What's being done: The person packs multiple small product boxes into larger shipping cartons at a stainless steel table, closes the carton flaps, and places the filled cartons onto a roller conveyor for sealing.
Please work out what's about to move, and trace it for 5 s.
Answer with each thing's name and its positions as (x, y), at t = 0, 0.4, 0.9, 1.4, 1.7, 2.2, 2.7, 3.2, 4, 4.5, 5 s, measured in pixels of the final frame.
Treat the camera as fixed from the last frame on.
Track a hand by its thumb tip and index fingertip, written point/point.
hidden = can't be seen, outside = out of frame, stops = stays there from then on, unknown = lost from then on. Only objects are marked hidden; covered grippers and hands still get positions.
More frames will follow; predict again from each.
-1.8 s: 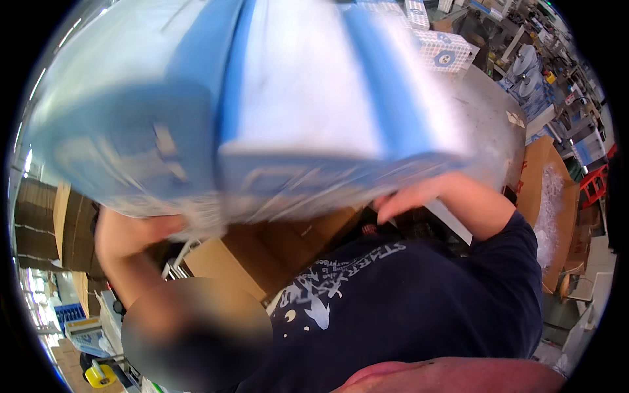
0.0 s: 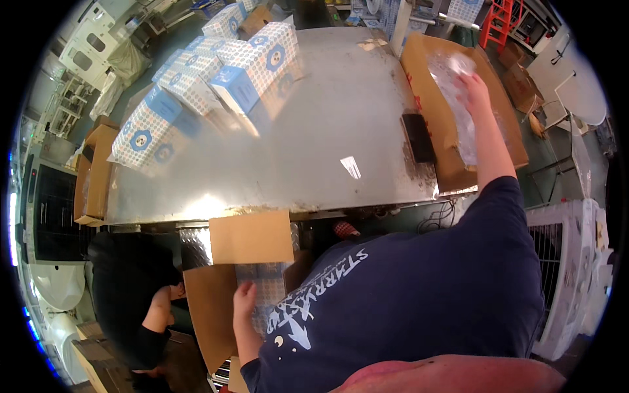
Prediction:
small clear plastic packet: (460, 69) (221, 259) (214, 270) hidden hidden hidden hidden hidden hidden hidden hidden
blue-and-white panda pack: (258, 64) (258, 64) (258, 64) (258, 64) (255, 60) (230, 89) (251, 87) (278, 136) (211, 295) (215, 310) (222, 340)
blue-and-white panda pack: hidden hidden hidden hidden (216, 52) (220, 63) (268, 61) (308, 115) (239, 301) (250, 323) (249, 344)
blue-and-white panda pack: hidden hidden hidden hidden (226, 29) (226, 29) (238, 30) (312, 50) (251, 314) (270, 345) (262, 345)
left hand: (255, 286)/(250, 282) (216, 265)/(203, 242) (245, 283)/(208, 266) (227, 213)/(216, 196) (246, 98)/(234, 77) (195, 126)/(189, 113) (236, 97)/(207, 91) (280, 143)/(279, 140) (231, 331)/(211, 328) (266, 345)/(236, 344) (250, 319)/(211, 320)
right hand: (461, 73)/(460, 73) (216, 260)/(216, 261) (200, 265)/(202, 262) (360, 52)/(369, 40) (455, 93)/(458, 91) (225, 66)/(220, 55) (270, 47)/(270, 28) (326, 63)/(319, 80) (256, 212)/(256, 214) (271, 286)/(251, 273) (229, 319)/(220, 307)

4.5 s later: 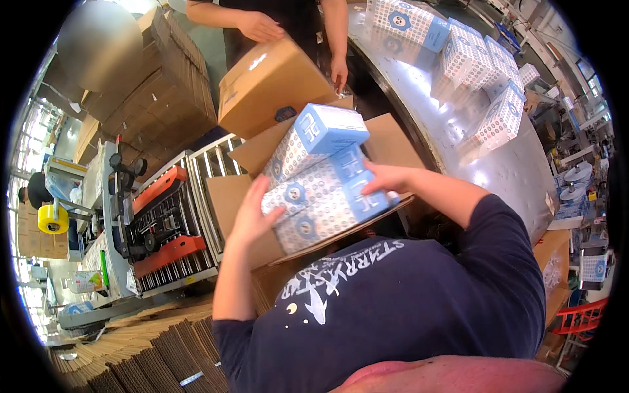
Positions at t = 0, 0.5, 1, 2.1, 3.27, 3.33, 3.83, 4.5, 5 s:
brown shipping carton: (310, 196) (310, 196) (287, 190) (259, 185) (137, 205) (143, 206) (144, 223) hidden hidden
blue-and-white panda pack: (310, 142) (266, 162) (263, 176) hidden hidden hidden hidden hidden hidden
blue-and-white panda pack: (310, 187) (287, 193) (287, 193) hidden hidden hidden hidden hidden hidden
left hand: (287, 213)/(271, 180) (309, 185)/(288, 142) (201, 253)/(181, 251) (223, 201)/(223, 200) (167, 210)/(149, 203) (165, 213)/(149, 206) (267, 286)/(260, 280) unknown
right hand: (365, 195)/(355, 171) (299, 162)/(298, 150) (344, 168)/(337, 147) (297, 181)/(288, 160) (158, 193)/(161, 188) (175, 197)/(179, 191) (381, 211)/(384, 207) (378, 225)/(379, 220) (329, 240)/(321, 228)

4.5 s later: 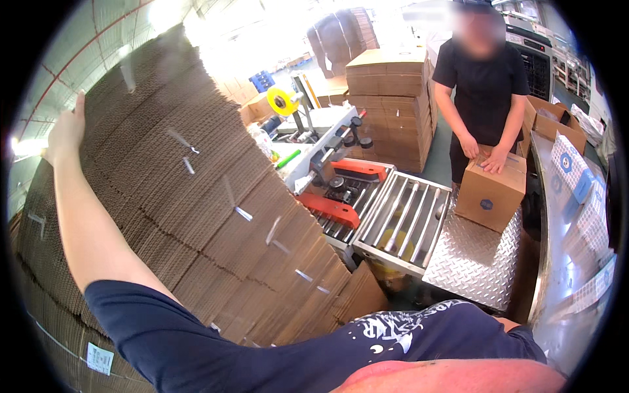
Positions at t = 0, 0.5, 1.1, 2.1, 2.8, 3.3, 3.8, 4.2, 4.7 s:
brown shipping carton: hidden hidden (497, 234) (489, 207) (508, 231) (495, 202) (478, 248) (482, 256) (486, 244)
blue-and-white panda pack: hidden hidden hidden (593, 256) (593, 256) (593, 256) (593, 256) (585, 299) (569, 304)
right hand: (473, 319)/(475, 318) (458, 273)/(459, 265) (549, 237)/(548, 225) (516, 232)/(513, 218) (556, 231)/(557, 226) (531, 200)/(529, 183) (502, 286)/(520, 264) (580, 288)/(591, 273) unknown

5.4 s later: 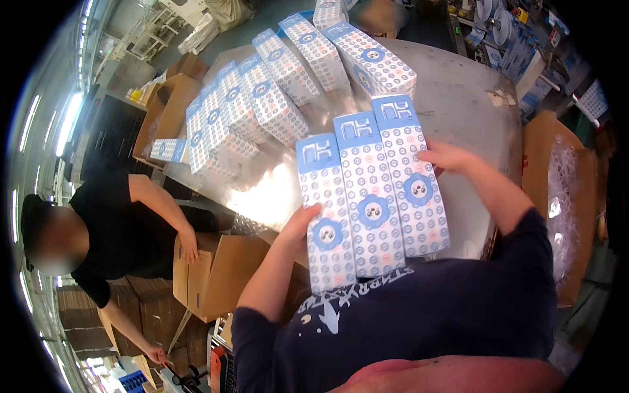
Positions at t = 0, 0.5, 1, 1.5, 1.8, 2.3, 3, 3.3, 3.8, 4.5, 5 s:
blue-and-white panda pack: (326, 216) (271, 233) (196, 341) (282, 309) (279, 314) (273, 324) (261, 343) (261, 343) hidden hidden hidden
blue-and-white panda pack: (369, 196) (321, 204) (245, 347) (310, 308) (305, 312) (294, 319) (273, 331) (273, 331) hidden hidden hidden
blue-and-white panda pack: (413, 177) (377, 176) (280, 351) (320, 306) (320, 306) (320, 306) (320, 306) (320, 306) hidden hidden hidden
blue-and-white panda pack: (374, 61) (374, 61) (374, 61) (374, 61) (374, 61) (374, 61) (374, 61) (374, 61) (380, 201) (330, 170) (326, 214)
blue-and-white panda pack: hidden hidden hidden (354, 87) (354, 87) (354, 87) (354, 87) (354, 87) (354, 87) (354, 87) (366, 189)
blue-and-white panda pack: hidden hidden hidden hidden hidden hidden hidden hidden (350, 74) (375, 57) (399, 156)
left hand: (319, 207)/(320, 195) (318, 282)/(315, 258) (207, 378)/(206, 349) (308, 326)/(290, 308) (309, 306)/(295, 294) (301, 285)/(300, 280) (242, 320)/(241, 311) (260, 311)/(254, 303) (290, 279)/(278, 251) (312, 167)/(308, 156) (328, 234)/(330, 218)
right hand: (411, 164)/(405, 139) (404, 237)/(392, 189) (335, 363)/(311, 345) (557, 206)/(564, 203) (517, 236)/(523, 236) (561, 209)/(561, 208) (270, 310)/(261, 301) (289, 316)/(262, 292) (385, 227)/(371, 182) (386, 78)/(383, 48) (415, 148)/(402, 152)

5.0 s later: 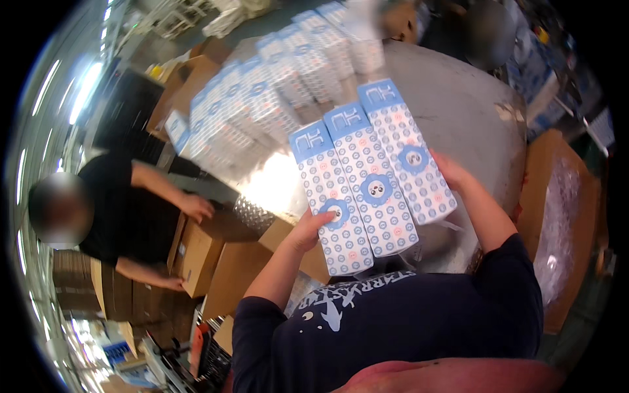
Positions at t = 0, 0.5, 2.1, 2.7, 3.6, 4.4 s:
brown shipping carton: (265, 275) (265, 275) (265, 306) (278, 293) (233, 311) (218, 333)
blue-and-white panda pack: (332, 201) (175, 282) hidden hidden hidden hidden
blue-and-white panda pack: (374, 182) (238, 285) hidden hidden hidden hidden
blue-and-white panda pack: (408, 152) (275, 345) hidden hidden hidden hidden
left hand: (331, 218)/(335, 204) (177, 329)/(177, 291) (287, 354)/(275, 328) (250, 315)/(248, 309) (205, 325)/(205, 319) (201, 343)/(194, 342)
right hand: (426, 150)/(413, 152) (358, 311)/(336, 301) (291, 302)/(276, 288) (280, 260)/(272, 242) (234, 288)/(232, 267) (209, 314)/(205, 296)

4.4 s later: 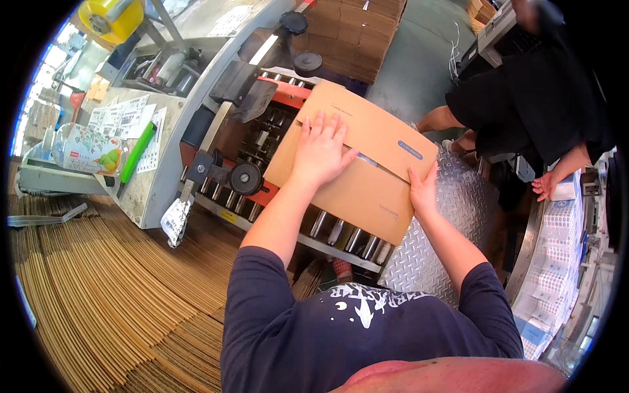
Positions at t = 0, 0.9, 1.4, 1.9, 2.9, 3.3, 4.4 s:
brown shipping carton: (352, 162) (274, 120) (263, 221) (263, 221) hidden hidden hidden
brown shipping carton: hidden hidden hidden hidden hidden (496, 378) (499, 294)
left hand: (355, 149)/(342, 122) (289, 152)/(275, 123) (282, 349)/(272, 337) unknown
right hand: (411, 168)/(433, 159) (351, 238)/(351, 239) (438, 278)/(439, 271) (427, 310)/(427, 305) (530, 347)/(539, 331) (491, 392)/(500, 365) (485, 310)/(490, 293)

